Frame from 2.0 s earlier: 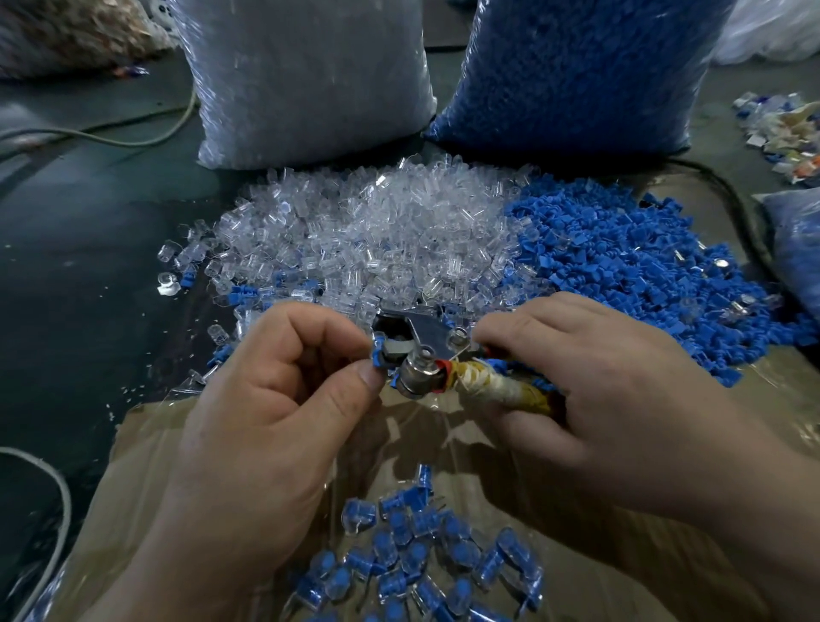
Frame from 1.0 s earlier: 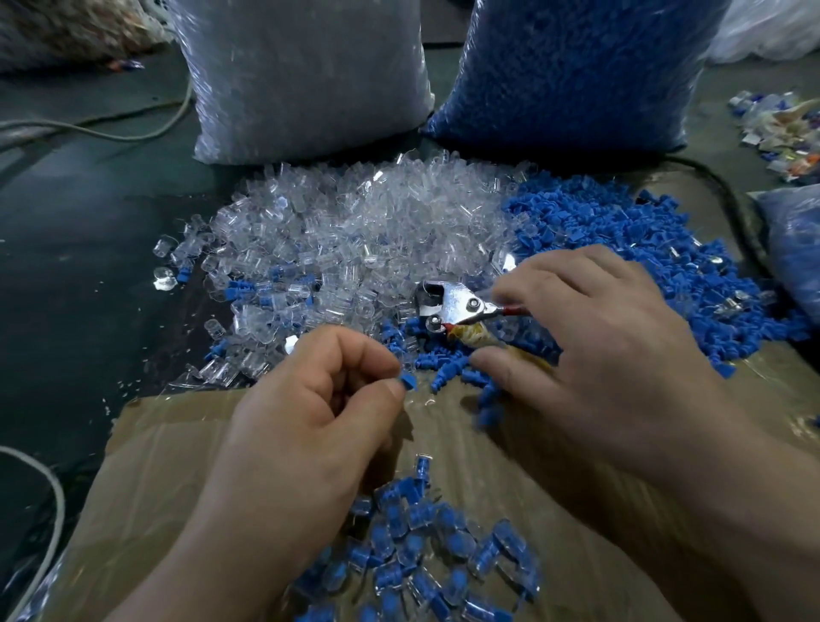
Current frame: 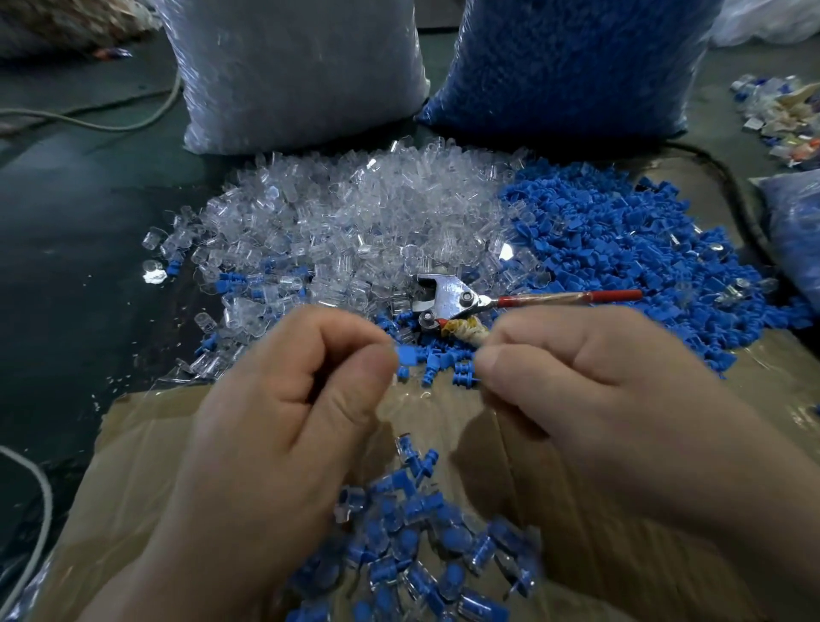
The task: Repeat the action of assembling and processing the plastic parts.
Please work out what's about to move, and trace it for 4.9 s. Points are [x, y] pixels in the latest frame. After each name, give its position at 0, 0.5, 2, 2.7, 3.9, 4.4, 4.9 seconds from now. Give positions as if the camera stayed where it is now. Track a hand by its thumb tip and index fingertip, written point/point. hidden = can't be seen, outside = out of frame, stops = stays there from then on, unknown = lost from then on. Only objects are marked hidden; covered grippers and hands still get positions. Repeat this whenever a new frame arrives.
blue plastic plug: hidden hidden [450, 339] hidden [405, 364] [391, 360] [388, 359]
clear plastic cap: hidden hidden [361, 344] [399, 368] [402, 370] [386, 350] [388, 347]
left hand: [392, 363]/[395, 354] [436, 441]/[436, 442] [359, 375]/[345, 318] [412, 389]/[421, 339] [428, 379]/[413, 363] [420, 385]/[387, 347] [408, 386]/[384, 349]
right hand: [464, 361]/[504, 422] [427, 408]/[459, 361] [443, 343]/[423, 331] [447, 339]/[426, 339] [421, 368]/[407, 363] [458, 361]/[480, 243] [496, 355]/[499, 295]

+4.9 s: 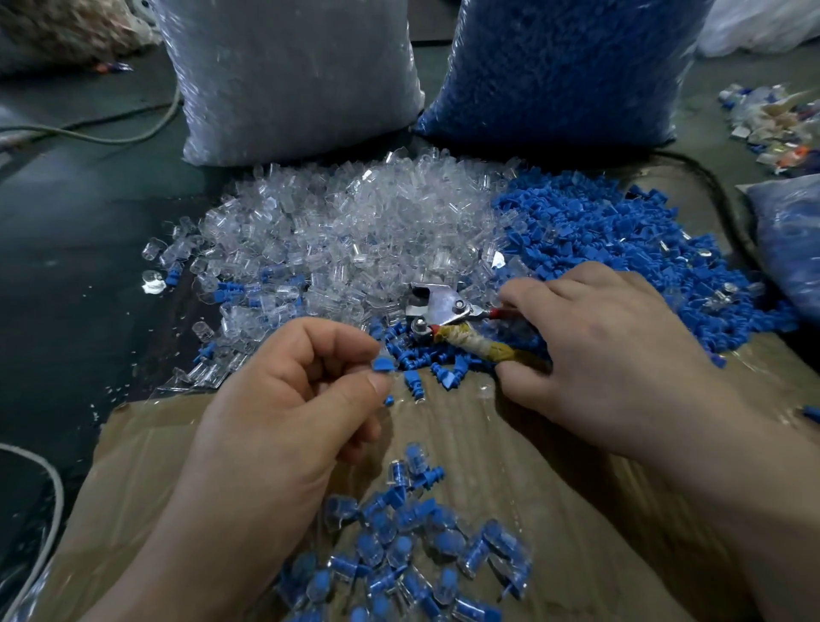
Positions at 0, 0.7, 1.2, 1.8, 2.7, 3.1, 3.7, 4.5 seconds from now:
pliers with red and yellow-taped handles: [461, 318] [433, 329] [423, 342] [431, 343] [450, 317] stops
blue plastic plug: [382, 364] [363, 349] [352, 343] [352, 344] [404, 379] [402, 367] [413, 415] hidden
clear plastic cap: [382, 353] [364, 338] hidden hidden hidden hidden hidden hidden
left hand: [402, 390]/[378, 355] [363, 375]/[356, 342] [361, 370]/[355, 331] [369, 359]/[353, 331] [401, 373]/[400, 365] [390, 355]/[396, 378] [403, 407]/[393, 431] [370, 387]/[354, 327]
right hand: [489, 360]/[492, 301] [471, 390]/[464, 323] [459, 403]/[446, 331] [469, 403]/[452, 346] [409, 386]/[422, 372] [433, 378]/[430, 386] [412, 382]/[445, 419] [414, 397]/[434, 410]

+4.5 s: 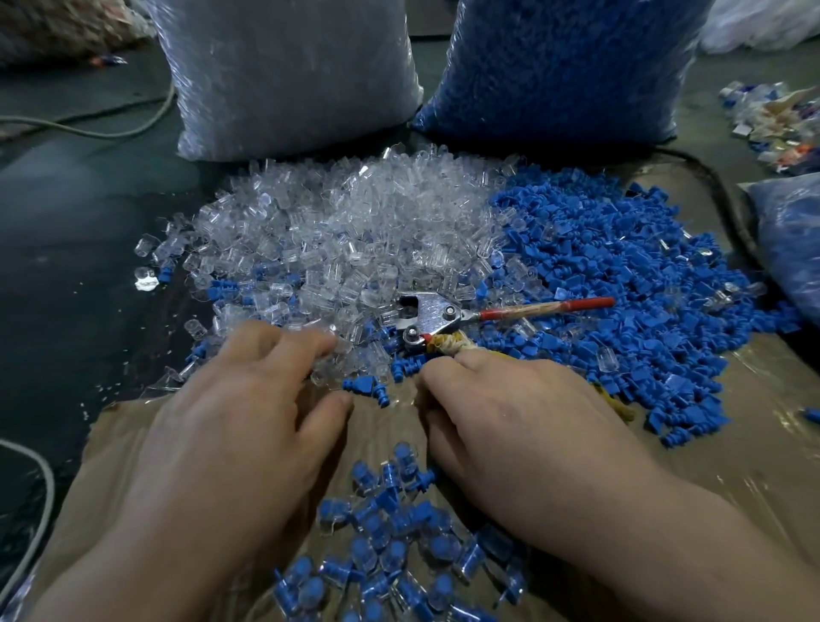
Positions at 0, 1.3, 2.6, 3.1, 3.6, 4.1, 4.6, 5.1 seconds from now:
pliers with red and yellow-taped handles: [451, 322] [451, 322] [451, 322] [451, 322] [451, 322] [446, 327] [508, 211] [419, 333]
blue plastic plug: hidden [462, 339] [407, 369] [391, 373] [381, 369] [373, 366] [356, 352] [346, 351]
clear plastic cap: hidden [335, 331] [355, 352] [387, 364] [377, 358] [370, 354] [353, 341] [345, 338]
left hand: [365, 388]/[350, 326] [329, 346]/[332, 329] [358, 369]/[345, 359] [397, 397]/[388, 361] [413, 402]/[371, 357] [379, 395]/[361, 356] [365, 372]/[340, 338] [349, 373]/[332, 335]
right hand: [410, 399]/[430, 412] [455, 340]/[432, 327] [418, 370]/[400, 365] [404, 383]/[390, 374] [439, 375]/[436, 279] [466, 389]/[467, 288] [501, 282]/[523, 247] [466, 396]/[448, 310]

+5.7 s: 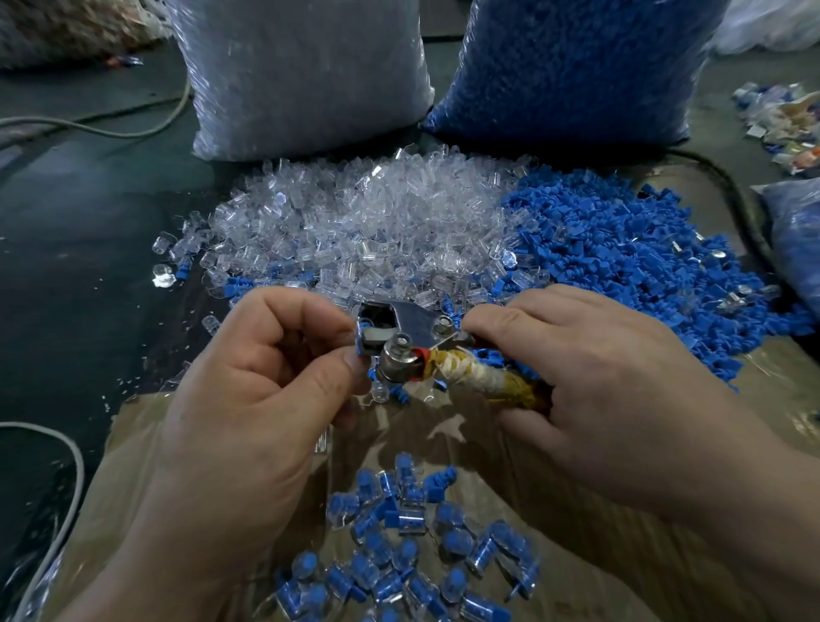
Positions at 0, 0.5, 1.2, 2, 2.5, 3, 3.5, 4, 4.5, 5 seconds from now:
pliers with red and yellow-taped handles: [439, 344] [444, 329] [462, 316] stops
blue plastic plug: [360, 344] [344, 331] [414, 381] [450, 423] hidden hidden hidden hidden hidden hidden
clear plastic cap: [361, 331] [342, 318] hidden hidden hidden hidden hidden hidden hidden hidden
blue plastic plug: hidden hidden hidden hidden hidden hidden [385, 377] [385, 377] [398, 457] [409, 414]
clear plastic cap: hidden hidden hidden hidden hidden hidden [374, 390] [349, 373] [367, 372] [376, 365]
left hand: [357, 365]/[355, 334] [340, 355]/[331, 325] [410, 386]/[410, 357] unknown
right hand: [486, 407]/[461, 328] [471, 385]/[475, 308] [414, 383]/[444, 394] [459, 461]/[473, 503] [444, 477]/[508, 482] [398, 421]/[392, 374] [379, 406]/[392, 382] [396, 436]/[408, 423] [391, 459]/[411, 445] [393, 426]/[407, 427]

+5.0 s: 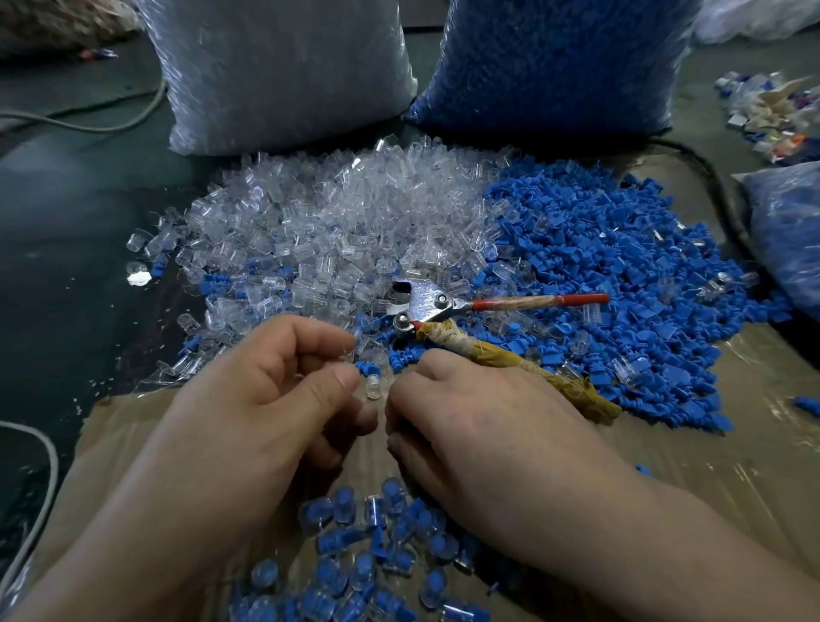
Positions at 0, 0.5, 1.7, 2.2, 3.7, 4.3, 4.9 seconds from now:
pliers with red and yellow-taped handles: [442, 310] [442, 310] [442, 310] [442, 310] [405, 325] [417, 330] [418, 327]
blue plastic plug: [385, 407] [395, 359] [387, 361] [361, 351] [325, 329] stops
clear plastic cap: [351, 358] [384, 358] [380, 370] [364, 339] [325, 315] stops
left hand: [368, 375]/[362, 339] [402, 414]/[388, 349] [385, 388]/[397, 346] [368, 381]/[356, 340] [346, 340]/[319, 317] [345, 358]/[328, 319] [357, 351]/[328, 319]
right hand: [370, 419]/[385, 420] [401, 375]/[401, 376] [392, 354]/[379, 354] [442, 354]/[464, 243] [447, 387]/[440, 309] [456, 387]/[441, 328] [456, 393]/[439, 309]

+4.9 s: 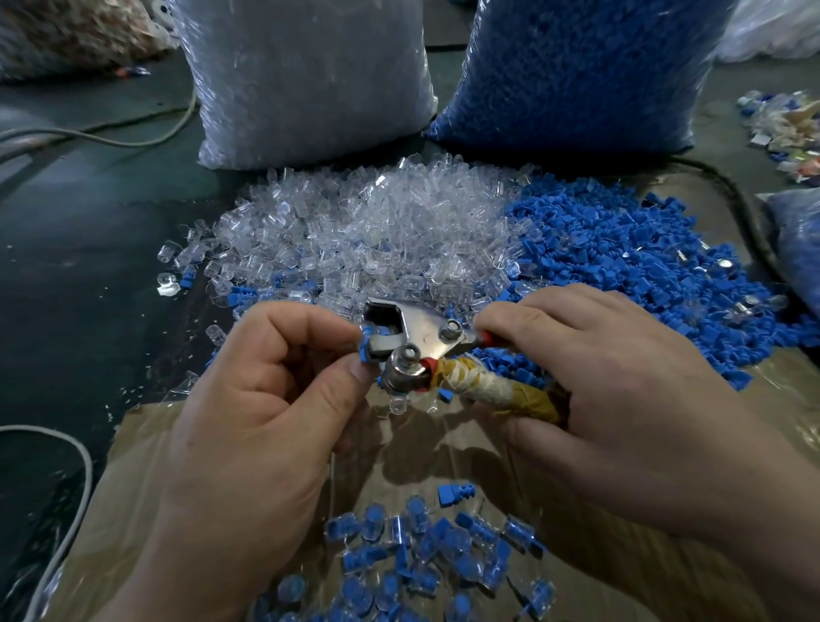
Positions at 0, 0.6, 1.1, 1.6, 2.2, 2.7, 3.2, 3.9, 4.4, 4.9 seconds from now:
pliers with red and yellow-taped handles: [447, 349] [455, 361] [464, 331] [475, 324] stops
blue plastic plug: [365, 349] [380, 342] [375, 376] [413, 392] [415, 389] [405, 404] hidden hidden hidden hidden
blue plastic plug: hidden hidden hidden hidden hidden [452, 463] hidden hidden [415, 391] [419, 379]
clear plastic cap: hidden hidden hidden hidden hidden hidden [402, 405] [387, 363] [408, 374] [414, 374]
left hand: [391, 373]/[362, 340] [384, 381]/[380, 350] [374, 385]/[367, 368] [408, 388]/[406, 375] [413, 367]/[415, 381] [406, 403]/[395, 424] [423, 412]/[384, 433] [381, 373]/[374, 360] [421, 442]/[402, 367] [422, 408]/[414, 374]
right hand: [485, 415]/[465, 329] [498, 421]/[475, 364] [488, 381]/[501, 319] [426, 395]/[440, 369] [412, 399]/[428, 413] [454, 414]/[448, 416] [429, 459]/[444, 460] [439, 365]/[439, 373] [422, 398]/[415, 381] [424, 388]/[418, 383]

